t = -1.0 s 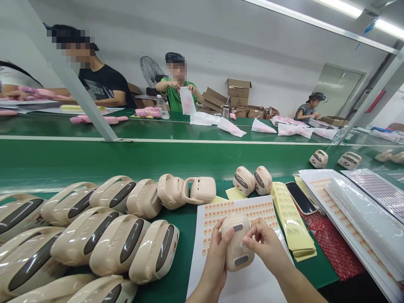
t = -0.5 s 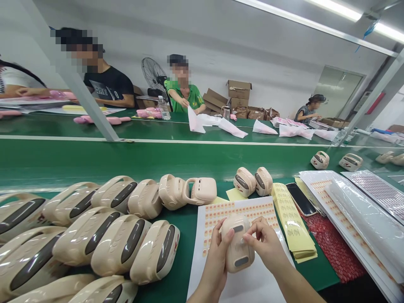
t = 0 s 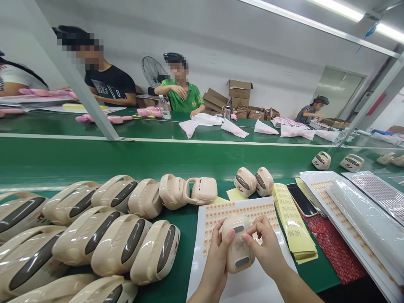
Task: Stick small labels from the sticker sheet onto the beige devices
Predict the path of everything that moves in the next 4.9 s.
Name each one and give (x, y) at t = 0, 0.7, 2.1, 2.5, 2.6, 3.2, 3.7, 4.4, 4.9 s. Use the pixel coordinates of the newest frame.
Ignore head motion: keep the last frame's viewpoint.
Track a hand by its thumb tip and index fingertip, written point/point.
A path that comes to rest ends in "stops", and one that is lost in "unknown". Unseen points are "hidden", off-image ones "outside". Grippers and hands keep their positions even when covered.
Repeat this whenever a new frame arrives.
beige device with handle: (238, 243) (210, 258) (226, 184) stops
beige device with handle: (172, 191) (172, 191) (172, 191) (172, 191) (172, 191) (171, 184) (215, 232) (234, 251) (237, 246)
left hand: (231, 225)/(226, 219) (179, 267)/(205, 241) (212, 189)/(201, 184) (208, 183)/(201, 179) unknown
right hand: (243, 236)/(246, 241) (224, 226)/(224, 208) (229, 185)/(235, 168) (222, 184)/(227, 166) (202, 187)/(206, 167) (172, 182)/(184, 160) (243, 201)/(240, 193) (301, 229)/(302, 231) (300, 228)/(303, 235)

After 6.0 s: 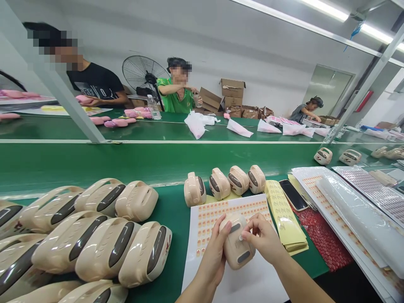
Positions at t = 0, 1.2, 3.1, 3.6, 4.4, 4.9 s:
beige device with handle: (238, 241) (174, 185) (170, 197) stops
beige device with handle: (146, 253) (146, 253) (210, 252) (215, 249) (225, 242) (215, 247)
small clear label: hidden hidden hidden hidden (262, 226) (248, 220)
left hand: (228, 219)/(226, 213) (186, 234)/(213, 223) (188, 245)/(206, 237) unknown
right hand: (241, 234)/(244, 237) (190, 180)/(204, 162) (287, 209)/(289, 215) (291, 212)/(293, 217) (264, 216)/(267, 223) (247, 220)/(250, 220)

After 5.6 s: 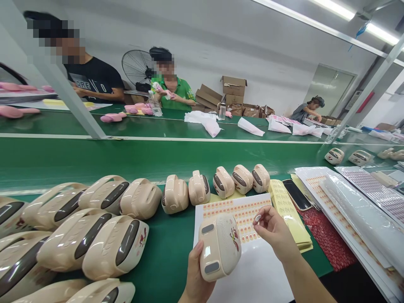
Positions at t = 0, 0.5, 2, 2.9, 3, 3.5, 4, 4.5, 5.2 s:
beige device with handle: (220, 247) (219, 246) (221, 246) (220, 250) (218, 252) (224, 248) (231, 249) stops
small clear label: (258, 219) (258, 218) (265, 216) (276, 220) (275, 219) (267, 217) (258, 223) (247, 229) (249, 233)
left hand: (200, 239)/(216, 228) (198, 239)/(215, 224) (203, 235)/(215, 226) (206, 240)/(216, 229) (205, 242)/(214, 229) (229, 270)/(237, 233) (245, 269)/(245, 232) (244, 233)/(244, 239) (239, 235)/(242, 232)
right hand: (252, 225)/(258, 219) (254, 223)/(259, 217) (267, 219)/(269, 221) (275, 223)/(275, 223) (275, 221)/(274, 221) (270, 220)/(266, 215) (254, 225)/(256, 224) (245, 232)/(246, 232) (247, 237)/(247, 236)

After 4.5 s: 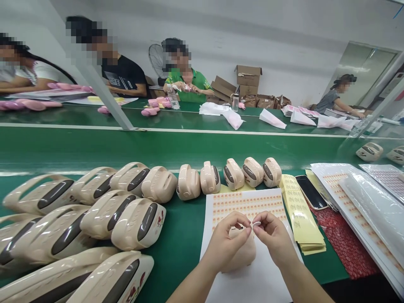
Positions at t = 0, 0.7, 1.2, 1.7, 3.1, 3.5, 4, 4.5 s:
small clear label: (254, 224) (255, 228) (250, 268) (251, 278) (251, 276) (250, 277) hidden hidden
left hand: (251, 228)/(251, 234) (245, 229)/(249, 227) (241, 258)/(248, 270) (243, 270)/(248, 278) (240, 273)/(244, 282) (238, 274)/(247, 282) (240, 283)/(245, 290) (246, 287)/(246, 295)
right hand: (251, 227)/(253, 227) (253, 231)/(254, 231) (261, 272)/(256, 283) (262, 285)/(255, 293) (262, 292)/(255, 297) (260, 289)/(253, 295) (258, 294)/(250, 297) (257, 298)/outside

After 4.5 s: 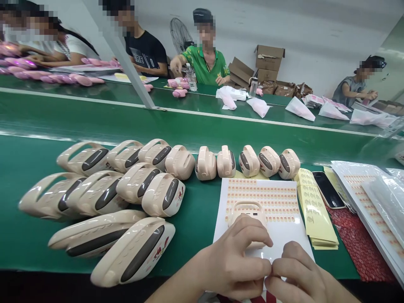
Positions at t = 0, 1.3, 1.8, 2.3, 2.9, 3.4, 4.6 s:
beige device with handle: (249, 224) hidden hidden (250, 224) (244, 217) (255, 215) (253, 216)
right hand: (277, 282)/(268, 285) (326, 219)/(326, 226) (324, 222)/(323, 224) (321, 210)/(317, 212) (316, 209)/(318, 213) (286, 215)/(289, 217) (263, 213)/(264, 216)

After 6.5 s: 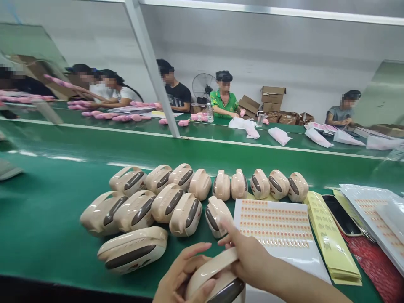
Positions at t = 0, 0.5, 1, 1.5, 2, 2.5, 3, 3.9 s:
beige device with handle: (216, 282) (268, 259) (262, 253) (268, 245) (272, 248) (270, 249) (268, 245) (196, 252)
right hand: (230, 264)/(218, 225) (302, 240)/(304, 231) (323, 233)/(327, 236) (310, 231)/(314, 238) (278, 239)/(281, 245) (276, 239)/(279, 244) (291, 237)/(288, 232) (205, 243)/(193, 229)

